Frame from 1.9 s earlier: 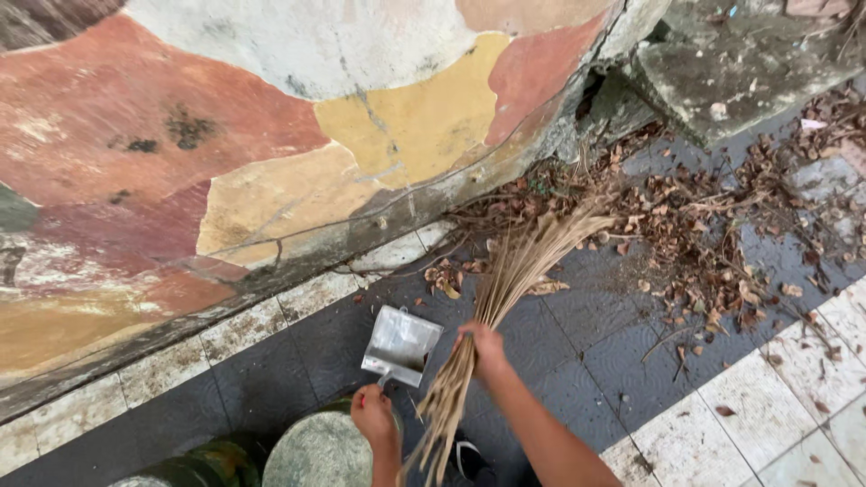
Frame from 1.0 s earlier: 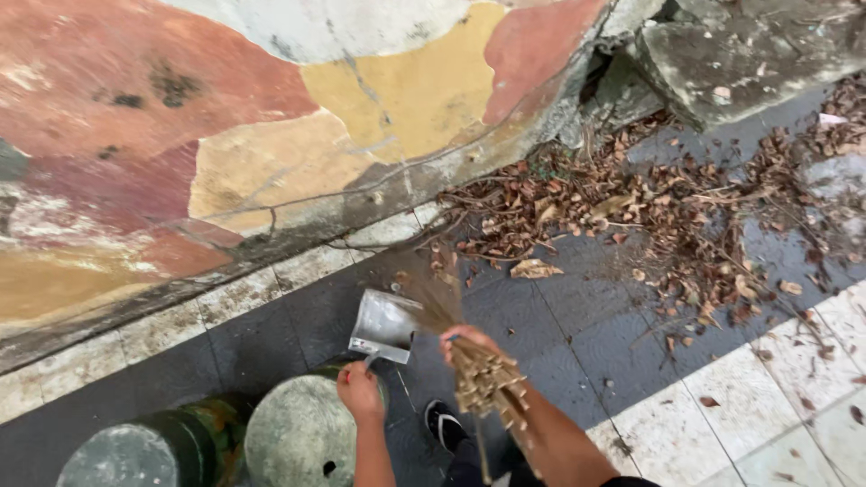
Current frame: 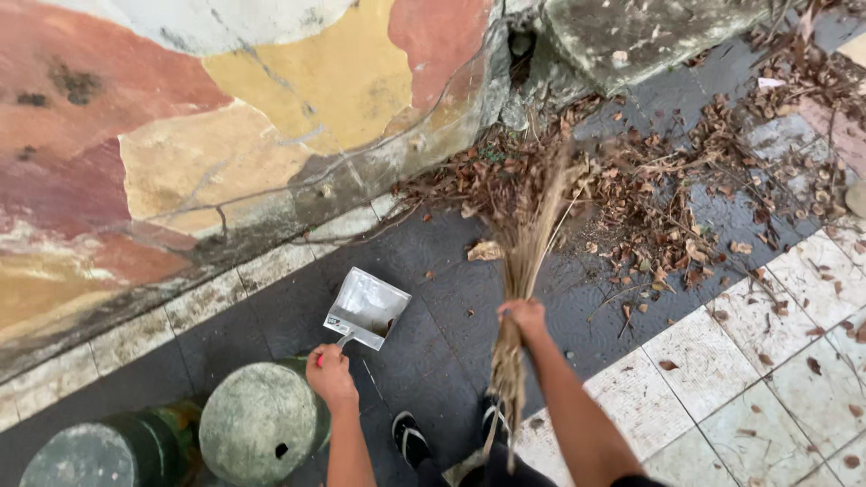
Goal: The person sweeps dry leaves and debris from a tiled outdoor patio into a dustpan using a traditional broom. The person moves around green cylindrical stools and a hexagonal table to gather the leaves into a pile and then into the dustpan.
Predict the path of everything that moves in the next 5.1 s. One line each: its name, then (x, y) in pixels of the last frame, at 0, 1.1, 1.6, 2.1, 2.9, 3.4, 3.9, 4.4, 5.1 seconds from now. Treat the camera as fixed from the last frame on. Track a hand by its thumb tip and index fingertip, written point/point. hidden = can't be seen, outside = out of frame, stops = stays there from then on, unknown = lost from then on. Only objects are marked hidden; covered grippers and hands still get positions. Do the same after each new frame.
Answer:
straw stick broom: (521, 284) (485, 368) (537, 326) (511, 344) (485, 336) (466, 327) (481, 330) (497, 347) (537, 321)
metal dustpan with long handle: (365, 310) (414, 328) (408, 311) (422, 301) (421, 302) (419, 288) (411, 296) (402, 305) (395, 286)
left hand: (335, 347)/(331, 351) (374, 345)/(370, 347) (390, 338)/(384, 343) (395, 327)/(389, 328) (385, 316)/(383, 317) (395, 308)/(389, 311) (386, 318)/(382, 319) (383, 313)/(381, 316) (382, 304)/(380, 308)
right hand: (507, 304)/(501, 302) (465, 393)/(465, 398) (513, 363)/(528, 340) (513, 334)/(501, 339) (467, 385)/(461, 370) (451, 326)/(454, 325) (464, 328)/(467, 335) (497, 355)/(498, 341) (522, 329)/(524, 313)

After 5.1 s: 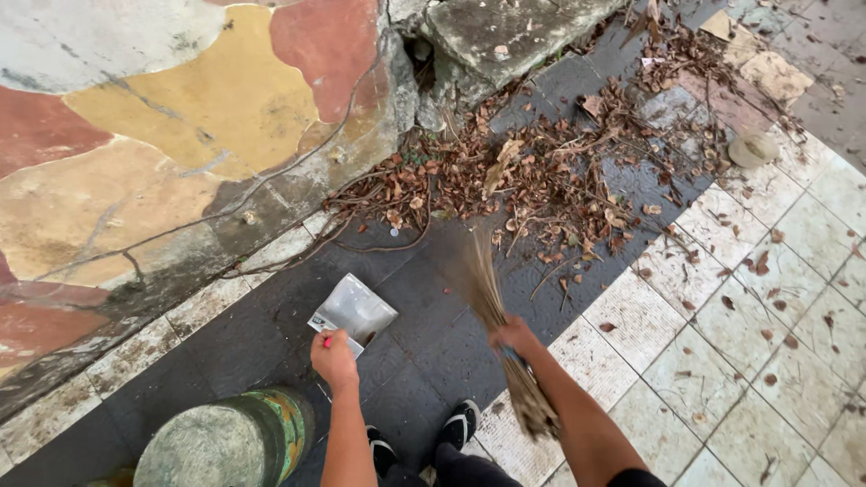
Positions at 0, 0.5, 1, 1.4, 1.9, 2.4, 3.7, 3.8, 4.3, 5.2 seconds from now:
straw stick broom: (501, 331) (437, 317) (482, 318) (401, 335) (397, 332) (407, 320) (413, 324) (405, 340) (436, 331) (455, 319)
metal dustpan with long handle: (353, 314) (366, 318) (352, 308) (359, 322) (357, 319) (354, 318) (358, 323) (355, 324) (361, 327) (360, 295)
left hand: (341, 334)/(339, 338) (346, 329)/(344, 332) (342, 322)/(342, 325) (340, 317)/(344, 325) (341, 318)/(344, 323) (328, 316)/(332, 322) (332, 325)/(335, 331) (332, 327)/(335, 333) (335, 329)/(338, 332) (351, 311)/(351, 315)
right hand: (487, 341)/(487, 325) (427, 332)/(442, 299) (461, 341)/(466, 303) (402, 345)/(395, 326) (398, 326)/(381, 338) (404, 324)/(406, 300) (400, 343)/(398, 346) (401, 336)/(397, 342) (429, 339)/(430, 319) (449, 340)/(447, 322)

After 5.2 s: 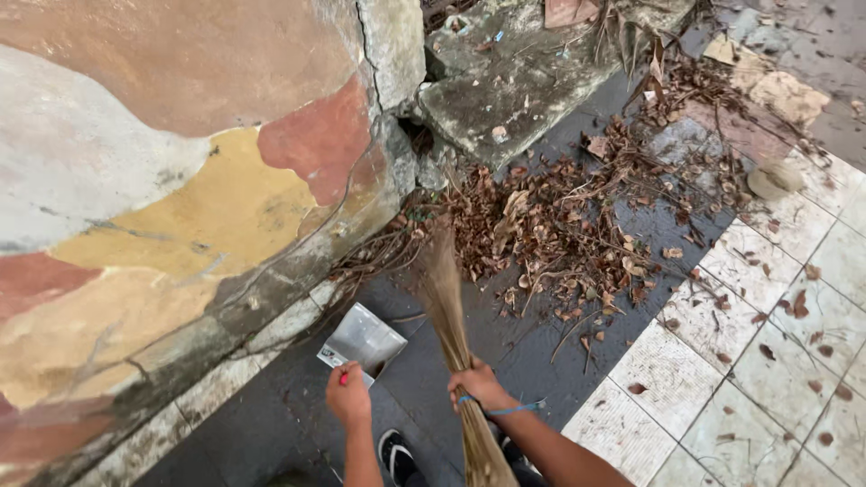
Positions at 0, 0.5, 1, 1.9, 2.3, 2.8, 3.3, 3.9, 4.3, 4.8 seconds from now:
straw stick broom: (460, 354) (472, 322) (501, 292) (468, 345) (548, 323) (521, 317) (489, 374) (553, 374) (598, 402) (599, 444)
metal dustpan with long handle: (361, 345) (363, 343) (366, 311) (404, 307) (420, 306) (408, 301) (389, 323) (432, 385) (459, 418) (494, 417)
left hand: (354, 362)/(355, 366) (356, 354)/(355, 359) (346, 333)/(345, 341) (386, 319)/(385, 325) (400, 315)/(397, 322) (382, 313)/(380, 318) (378, 347)/(376, 352) (411, 402)/(409, 405) (432, 433)/(431, 436) (475, 447)/(475, 453)
right hand: (456, 378)/(453, 359) (461, 351)/(465, 321) (486, 322)/(493, 310) (462, 360)/(466, 340) (531, 348)/(540, 335) (509, 327)/(511, 327) (491, 385)/(490, 375) (550, 401)/(545, 366) (581, 408)/(576, 393) (613, 464)/(596, 417)

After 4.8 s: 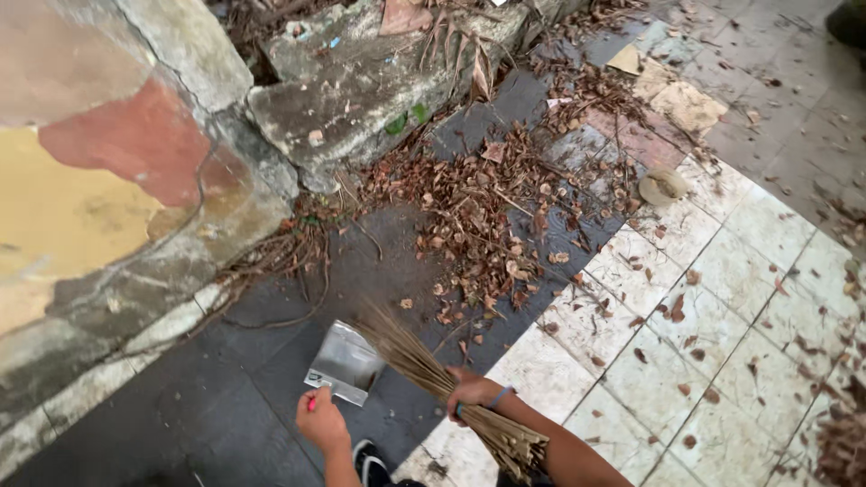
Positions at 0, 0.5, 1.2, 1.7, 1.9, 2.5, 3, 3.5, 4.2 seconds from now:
straw stick broom: (447, 386) (532, 269) (513, 246) (396, 376) (421, 348) (444, 402) (476, 321) (501, 315) (527, 359)
metal dustpan with long handle: (346, 363) (375, 373) (371, 367) (343, 399) (326, 414) (343, 448) (333, 379) (382, 342) (338, 416)
left hand: (323, 388)/(323, 395) (343, 414)/(344, 422) (357, 433)/(360, 435) (331, 446)/(335, 455) (309, 462)/(313, 469) (321, 461)/(323, 462) (336, 419)/(332, 421) (362, 388)/(360, 389) (341, 447)/(337, 451)
right hand: (452, 401)/(451, 364) (523, 312)/(533, 284) (502, 287)/(514, 260) (411, 399)/(397, 359) (426, 387)/(416, 355) (444, 427)/(443, 384) (496, 347)/(476, 317) (506, 328)/(487, 303) (512, 373)/(513, 371)

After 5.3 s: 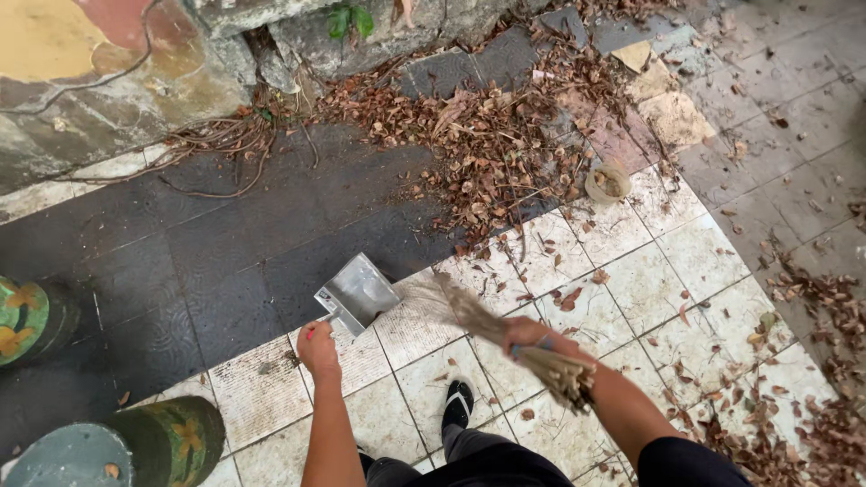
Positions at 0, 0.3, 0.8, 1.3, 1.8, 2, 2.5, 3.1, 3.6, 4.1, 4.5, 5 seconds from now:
straw stick broom: (511, 338) (534, 281) (501, 286) (482, 261) (569, 158) (521, 191) (580, 165) (539, 187) (455, 206) (487, 184) (433, 205) (394, 174)
metal dustpan with long handle: (357, 295) (382, 281) (374, 269) (391, 234) (413, 199) (424, 195) (435, 198) (419, 191) (383, 201) (331, 213) (331, 211) (325, 157)
left hand: (325, 325)/(323, 325) (343, 324)/(341, 326) (338, 290)/(334, 289) (353, 248)/(352, 251) (385, 217)/(382, 218) (398, 213)/(396, 213) (422, 213)/(419, 219) (408, 194)/(408, 199) (349, 207)/(355, 216) (319, 222)/(322, 230) (298, 215)/(303, 220) (304, 177)/(306, 180)
right hand: (505, 346)/(493, 320) (529, 310)/(529, 284) (494, 306)/(498, 276) (477, 276)/(475, 268) (555, 186)/(563, 165) (521, 207)/(517, 182) (567, 183)/(572, 172) (535, 195)/(532, 187) (459, 217)/(450, 199) (480, 201)/(485, 180) (426, 222)/(431, 208) (397, 179)/(399, 164)

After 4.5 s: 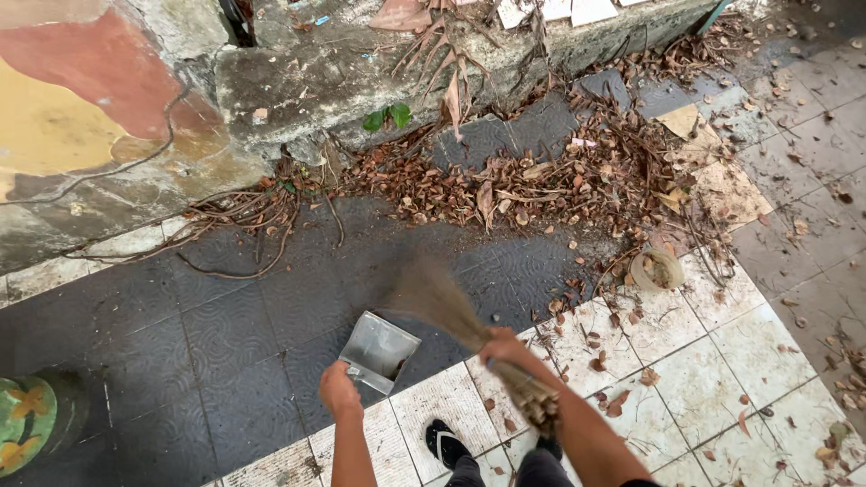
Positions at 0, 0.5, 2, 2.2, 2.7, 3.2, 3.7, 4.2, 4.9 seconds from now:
straw stick broom: (484, 338) (443, 306) (389, 246) (348, 234) (386, 243) (486, 252) (512, 299) (531, 306) (558, 282)
metal dustpan with long handle: (377, 353) (370, 288) (328, 224) (294, 213) (300, 222) (342, 224) (377, 238) (438, 237) (458, 195)
left hand: (344, 361)/(348, 365) (348, 313)/(350, 315) (307, 230)/(314, 236) (286, 226)/(291, 232) (274, 235)/(278, 239) (310, 243)/(312, 247) (356, 256)/(354, 259) (401, 246)/(400, 246) (441, 194)/(440, 199)
right hand: (479, 362)/(480, 336) (447, 315)/(446, 291) (379, 250)/(382, 248) (346, 245)/(349, 239) (371, 256)/(381, 232) (464, 262)/(470, 256) (504, 318)/(507, 301) (528, 316)/(526, 314) (540, 290)/(545, 286)

